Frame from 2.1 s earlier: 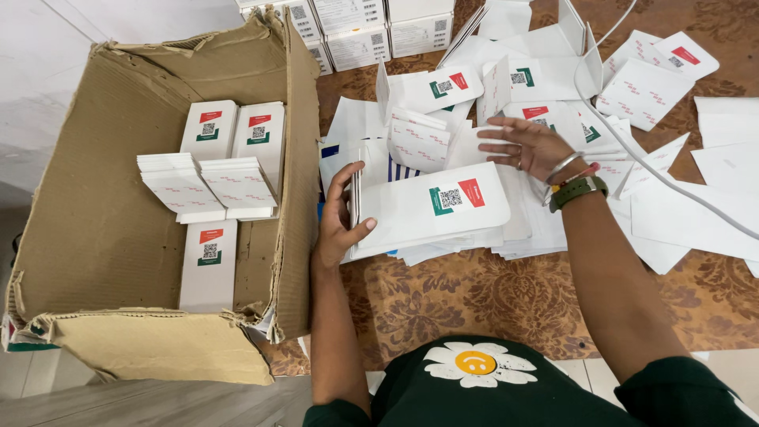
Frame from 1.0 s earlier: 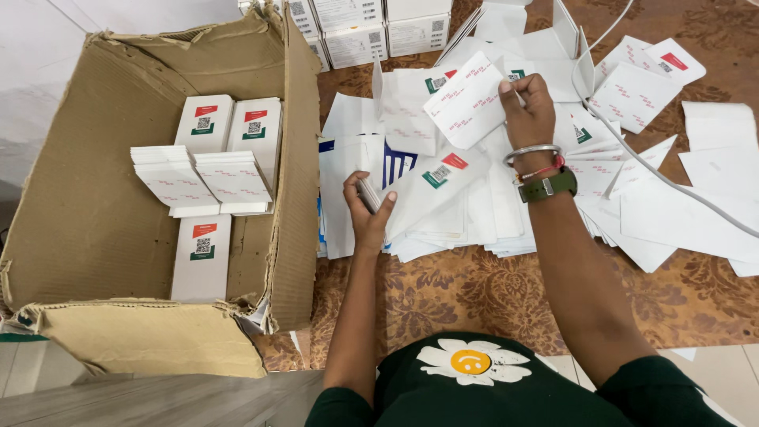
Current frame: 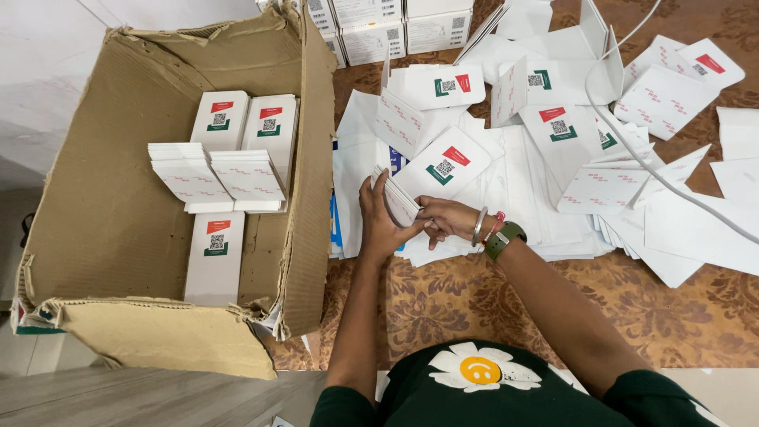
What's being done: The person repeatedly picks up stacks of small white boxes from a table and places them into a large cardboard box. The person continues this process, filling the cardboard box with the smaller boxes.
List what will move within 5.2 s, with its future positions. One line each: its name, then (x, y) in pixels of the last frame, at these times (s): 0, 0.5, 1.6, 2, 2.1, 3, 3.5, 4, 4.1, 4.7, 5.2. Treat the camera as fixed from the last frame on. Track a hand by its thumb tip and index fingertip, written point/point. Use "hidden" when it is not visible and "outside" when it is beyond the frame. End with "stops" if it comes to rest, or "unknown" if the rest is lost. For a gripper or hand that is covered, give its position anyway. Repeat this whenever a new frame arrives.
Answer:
stack of white QR code stands: (427, 180) (416, 191) (412, 197) (395, 195) (402, 195) (429, 174) stops
white QR code stand: (403, 123) (391, 120) (425, 148) (421, 159) (414, 167) (430, 172) hidden hidden hidden hidden hidden
white QR code stand: (522, 87) (522, 87) (522, 87) (522, 87) (522, 87) (522, 87) (515, 83) (516, 81) (523, 79) (450, 105) (427, 166)
left hand: (427, 223)/(382, 171) (425, 220)/(382, 176) (423, 218)/(380, 174) (416, 206)/(367, 171) (418, 208)/(369, 172) (434, 225)/(379, 178) (422, 223)/(381, 177) (429, 219)/(383, 176) (429, 218)/(384, 177) (428, 217)/(382, 175) (433, 222)/(380, 175)
right hand: (417, 210)/(408, 211) (399, 156)/(416, 146) (437, 153)/(436, 128) (440, 190)/(438, 154) (432, 198)/(429, 160) (418, 188)/(418, 217) (493, 118)/(527, 106) (513, 101)/(517, 100) (526, 90)/(524, 93) (460, 107)/(455, 115) (425, 185)/(424, 217)

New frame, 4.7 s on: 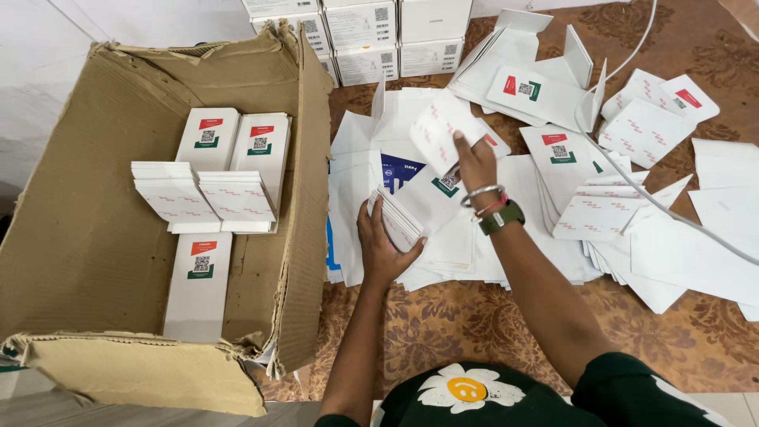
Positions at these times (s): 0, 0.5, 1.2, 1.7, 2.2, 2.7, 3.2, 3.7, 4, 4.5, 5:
stack of white QR code stands: (423, 204) (426, 201) (433, 201) (464, 221) (462, 212) (236, 134) (106, 96) (185, 111) (237, 108) (224, 121) (227, 127)
white QR code stand: (453, 135) (433, 197) hidden hidden hidden hidden hidden hidden hidden hidden hidden
left hand: (423, 239)/(378, 197) (428, 245)/(376, 197) (428, 248)/(380, 191) (477, 279)/(430, 221) (426, 225)/(409, 180) (197, 183)/(198, 158) (232, 195)/(222, 159) (218, 196)/(214, 169) (204, 209)/(202, 171) (190, 192)/(189, 167) (220, 212)/(220, 193)
right hand: (457, 132)/(451, 139) (421, 208)/(418, 239) (436, 226)/(417, 232) (470, 261)/(467, 232) (479, 195)/(467, 183) (252, 82)/(247, 53) (99, 57)/(126, 63) (184, 83)/(195, 86) (236, 82)/(245, 84) (220, 118)/(238, 100) (223, 127)/(235, 109)

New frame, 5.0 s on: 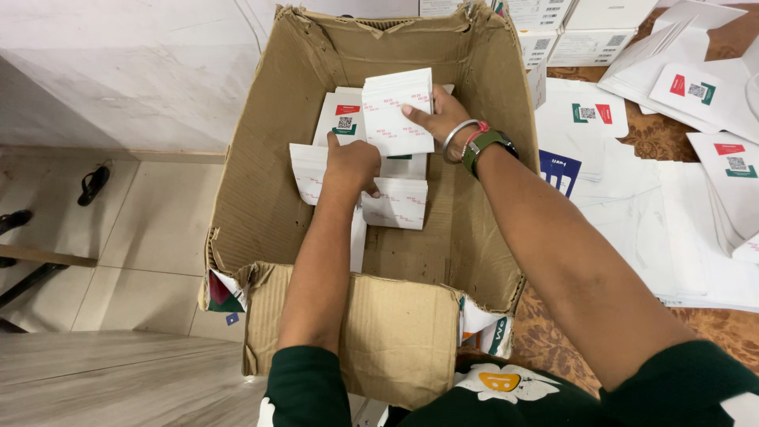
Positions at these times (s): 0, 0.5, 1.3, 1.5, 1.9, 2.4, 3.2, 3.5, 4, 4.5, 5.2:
stack of white QR code stands: (398, 113) (408, 134) (397, 152) (395, 151) (398, 138) (397, 145) (441, 154) stops
small stack of white QR code stands: (735, 190) (735, 190) (735, 190) (735, 190) (735, 190) (735, 190) (735, 190) (735, 190) (735, 190) (693, 210) (675, 202)
left hand: (371, 196)/(371, 177) (376, 199)/(372, 148) (371, 198)/(381, 162) (372, 195)/(384, 159) (373, 174)/(382, 143) (330, 186)/(331, 152) (358, 148)/(366, 110) (457, 187)/(462, 146) (702, 262)/(704, 211) outside/(746, 217) (742, 235)/(704, 185)
right hand: (403, 113)/(407, 95) (412, 176)/(406, 162) (406, 208)/(404, 169) (409, 219)/(405, 160) (399, 190)/(403, 148) (401, 192)/(398, 152) (377, 133)/(370, 113) (474, 163)/(461, 142) (689, 213)/(682, 190) outside outside

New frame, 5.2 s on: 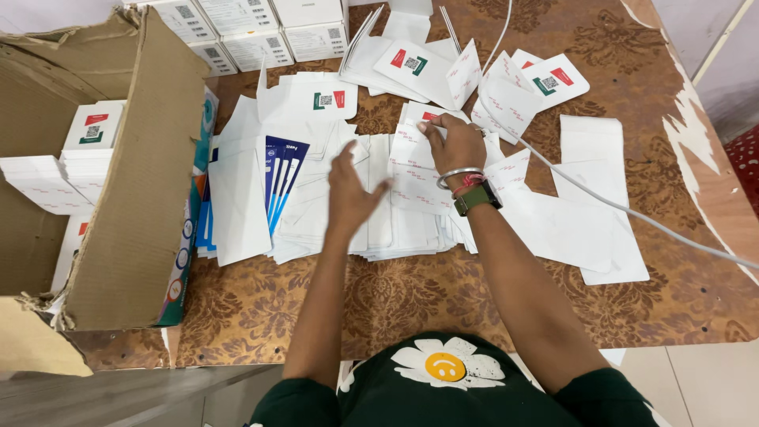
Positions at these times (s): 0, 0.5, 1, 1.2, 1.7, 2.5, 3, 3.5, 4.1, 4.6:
small stack of white QR code stands: (417, 164) (416, 172) (360, 188) (361, 191) (362, 187) (381, 178) (395, 162) (385, 162) stops
white QR code stand: hidden (431, 136) (405, 149) (383, 146) (383, 153) (391, 156) hidden hidden hidden hidden
white QR code stand: (505, 168) (505, 168) (505, 168) (505, 168) (505, 168) (505, 168) (469, 159) (448, 159) (385, 152) hidden
left hand: (396, 184)/(351, 144) (434, 203)/(380, 152) (377, 218)/(318, 161) (380, 221)/(319, 169) (379, 215)/(320, 166) (394, 208)/(343, 154) (403, 203)/(354, 154) (399, 198)/(345, 158) (401, 200)/(341, 161) (393, 199)/(350, 157)
right hand: (420, 126)/(434, 128) (432, 139)/(444, 143) (400, 133)/(416, 137) (373, 144)/(387, 147) (353, 160)/(357, 167) (378, 155)/(383, 158) (475, 152)/(483, 135) (455, 160)/(467, 155) (380, 159)/(377, 171) (450, 130)/(459, 110)

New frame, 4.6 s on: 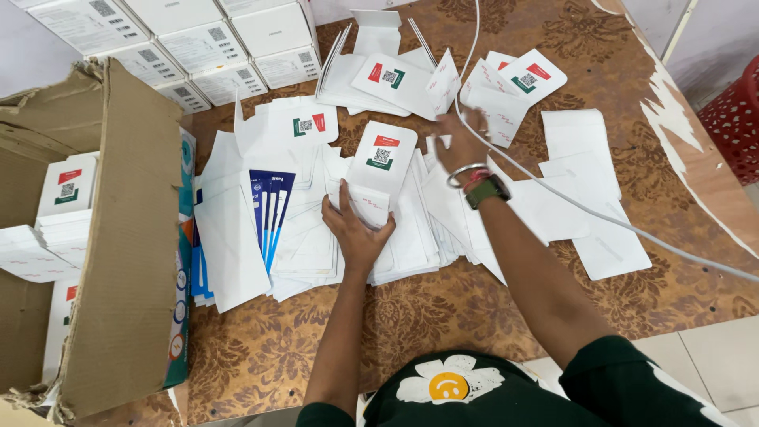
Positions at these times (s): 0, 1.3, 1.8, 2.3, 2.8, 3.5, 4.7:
small stack of white QR code stands: (377, 176) (330, 192) (317, 209) (313, 210) (289, 220) (278, 217) (253, 230)
white QR code stand: (510, 97) (375, 97) (343, 128) (346, 134) (326, 137) (321, 124) (287, 101)
white QR code stand: hidden (406, 122) (371, 142) (371, 148) (349, 159) (351, 151) (354, 157)
left hand: (390, 217)/(340, 182) (352, 222)/(294, 199) (349, 220)/(293, 197) (345, 223)/(288, 196) (314, 242)/(258, 202) (294, 248)/(241, 204) (272, 255)/(219, 204)
right hand: (438, 139)/(444, 119) (386, 124)/(385, 107) (358, 163)/(359, 138) (374, 198)/(380, 194) (329, 208)/(341, 206) (349, 175)/(358, 179) (311, 200)/(327, 179)

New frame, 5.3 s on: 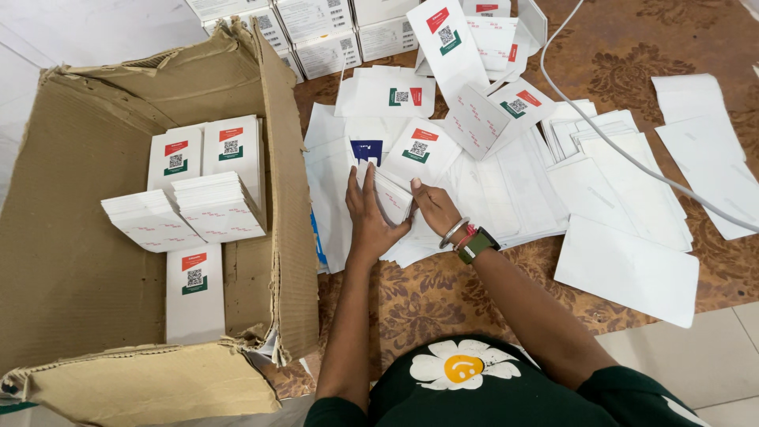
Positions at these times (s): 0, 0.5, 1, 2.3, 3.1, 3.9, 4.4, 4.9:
small stack of white QR code stands: (406, 172) (404, 169) (405, 169) (407, 177) (395, 190) (419, 185) (444, 193) (445, 177)
white QR code stand: (496, 116) (497, 116) (497, 113) (486, 124) (431, 156) hidden hidden hidden
left hand: (411, 220)/(369, 164) (410, 208)/(374, 169) (409, 208)/(373, 170) (407, 216)/(367, 175) (416, 214)/(365, 174) (414, 191)/(361, 169) (433, 199)/(381, 195) (419, 187)/(385, 187)
right hand: (414, 180)/(405, 200) (487, 135)/(483, 117) (475, 144)/(494, 106) (451, 138)/(491, 106) (405, 165)/(417, 188) (458, 142)/(489, 126) (449, 147)/(479, 132) (428, 219)/(422, 177)

